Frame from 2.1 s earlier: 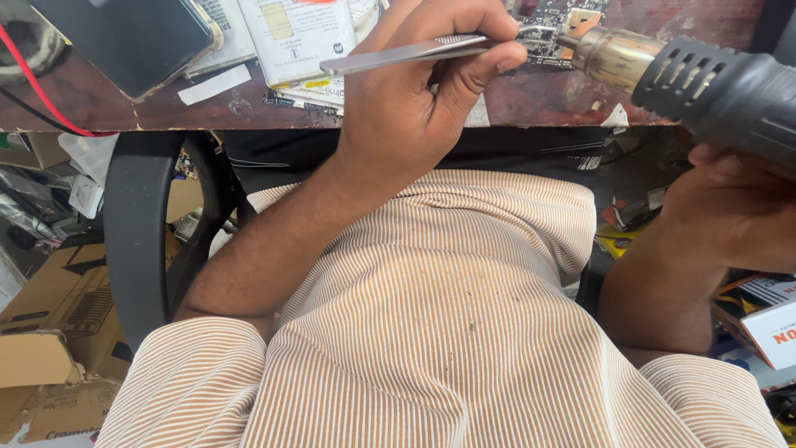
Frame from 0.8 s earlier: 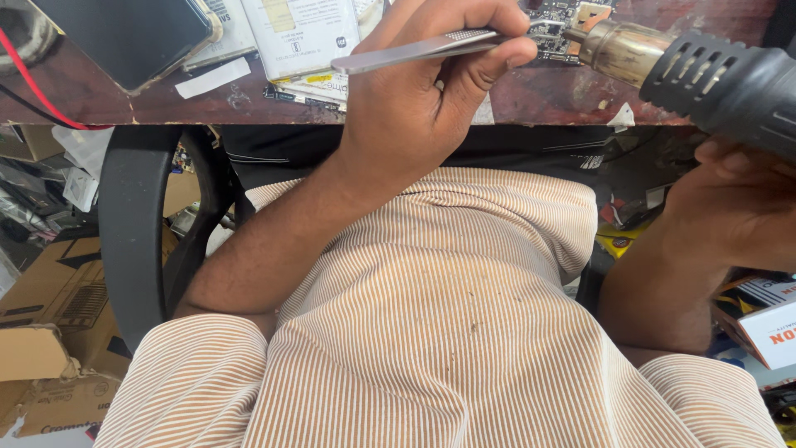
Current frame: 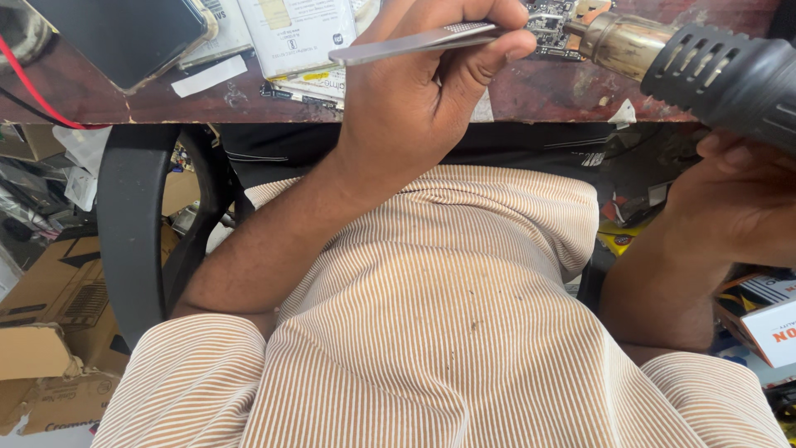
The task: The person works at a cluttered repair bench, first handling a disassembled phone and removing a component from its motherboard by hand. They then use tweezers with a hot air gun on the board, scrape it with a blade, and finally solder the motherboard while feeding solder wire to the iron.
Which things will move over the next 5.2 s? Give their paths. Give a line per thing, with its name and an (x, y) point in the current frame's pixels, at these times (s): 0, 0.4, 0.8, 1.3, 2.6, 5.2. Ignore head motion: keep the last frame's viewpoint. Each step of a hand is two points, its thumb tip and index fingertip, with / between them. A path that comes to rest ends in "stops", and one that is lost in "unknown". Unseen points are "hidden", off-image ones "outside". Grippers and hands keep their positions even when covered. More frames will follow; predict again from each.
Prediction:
curved metal tweezers: (442, 37) (445, 35) (444, 33) (441, 32) (442, 34) (408, 8)
left hand: (523, 51)/(508, 16) (526, 51)/(511, 17) (527, 49)/(508, 24) (523, 50)/(513, 19) (525, 48)/(507, 28) (460, 14)/(445, 3)
right hand: outside/(731, 155) outside/(738, 151) outside/(749, 146) outside/(732, 152) outside/(740, 144) unknown

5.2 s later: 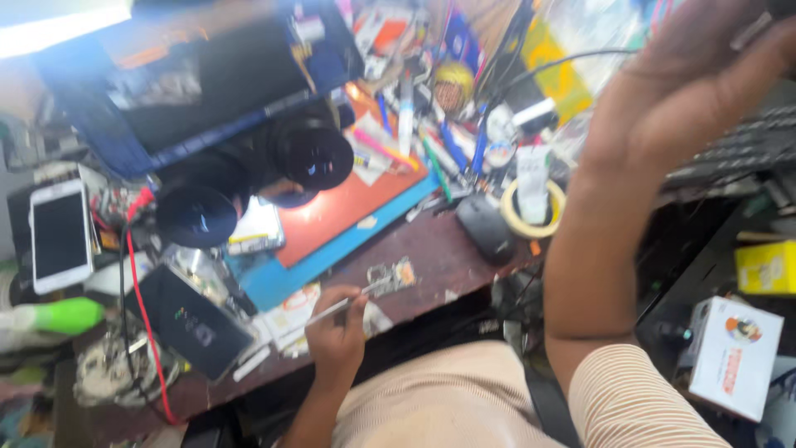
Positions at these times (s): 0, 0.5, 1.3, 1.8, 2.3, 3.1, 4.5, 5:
curved metal tweezers: (338, 305) (342, 299) (342, 318) (283, 303) (304, 302) (462, 300) (461, 277) (468, 250)
tiny black chip: hidden hidden hidden (339, 275) (370, 260) hidden hidden hidden
left hand: (362, 298)/(355, 296) (369, 288)/(361, 287) (372, 302)/(361, 297) (286, 297)/(299, 294) (332, 290)/(325, 283) (445, 284)/(441, 266) (457, 263)/(440, 250) (409, 233)/(393, 221)

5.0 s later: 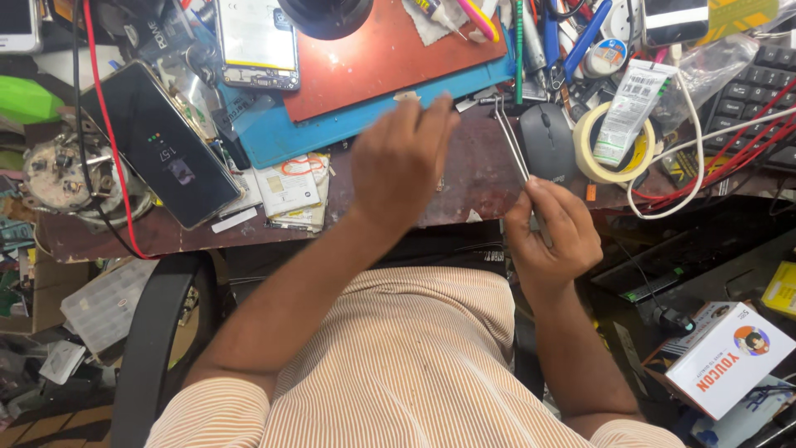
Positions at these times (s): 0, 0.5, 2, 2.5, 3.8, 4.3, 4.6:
curved metal tweezers: (522, 168) (507, 153) (479, 100) (477, 105) (521, 201) (618, 208) (581, 226)
left hand: (457, 125)/(444, 102) (425, 67)/(429, 56) (450, 30)/(431, 35) (457, 31)/(435, 31) (404, 163)/(396, 145) (411, 201)/(396, 158) (397, 207)/(386, 176)
right hand: (526, 192)/(533, 181) (511, 173)/(516, 162) (478, 118)/(490, 103) (474, 125)/(486, 110) (535, 214)/(540, 208) (672, 216)/(649, 210) (635, 216)/(610, 208)

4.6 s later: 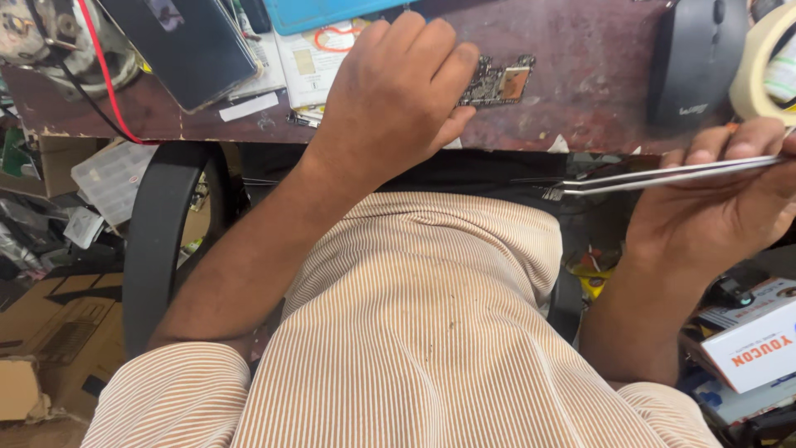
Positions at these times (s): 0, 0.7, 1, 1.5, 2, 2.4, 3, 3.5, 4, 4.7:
curved metal tweezers: (690, 173) (550, 69) (563, 66) (585, 60) stops
phone motherboard: (491, 82) (482, 81) (492, 88) (478, 52) stops
left hand: (459, 114)/(457, 66) (442, 88)/(459, 44) (491, 128)/(498, 29) (419, 45)/outside (105, 17)/(105, 7) (395, 92)/(412, 82) (402, 142)/(395, 126) (394, 118)/(401, 115) (402, 117)/(410, 122) (378, 113)/(407, 124)
right hand: (778, 172)/(744, 156) (547, 86)/(549, 51) (547, 37)/outside (503, 47)/(481, 15) (342, 198)/(343, 185) (442, 176)/(425, 163) (516, 141)/(513, 118) (513, 141)/(531, 128) (535, 131)/(538, 113) (524, 123)/(485, 85)

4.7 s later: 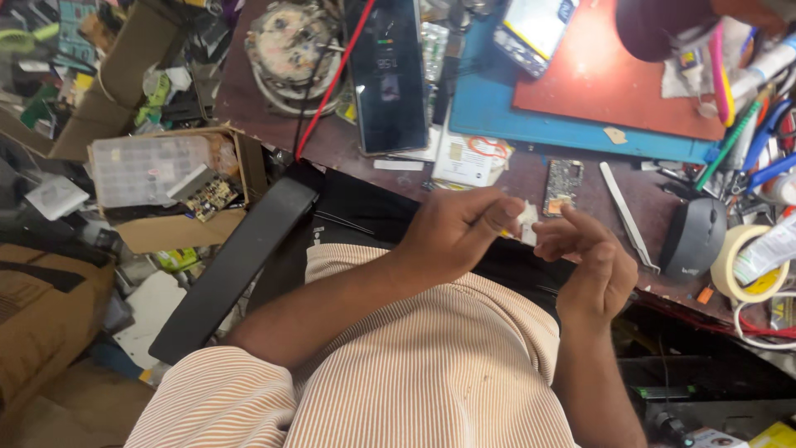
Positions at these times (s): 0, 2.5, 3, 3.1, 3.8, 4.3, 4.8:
small spool of copper solder wick: hidden (451, 235) (486, 246) (484, 247) (489, 253) (501, 248) (523, 286)
black soldering iron: hidden hidden outside outside hidden hidden (651, 276)
left hand: (519, 209)/(516, 220) (476, 225)/(459, 217) (514, 246)/(505, 231) (511, 244)/(502, 231) (506, 252)/(509, 233) (525, 237)/(519, 225) (553, 277)/(548, 269)

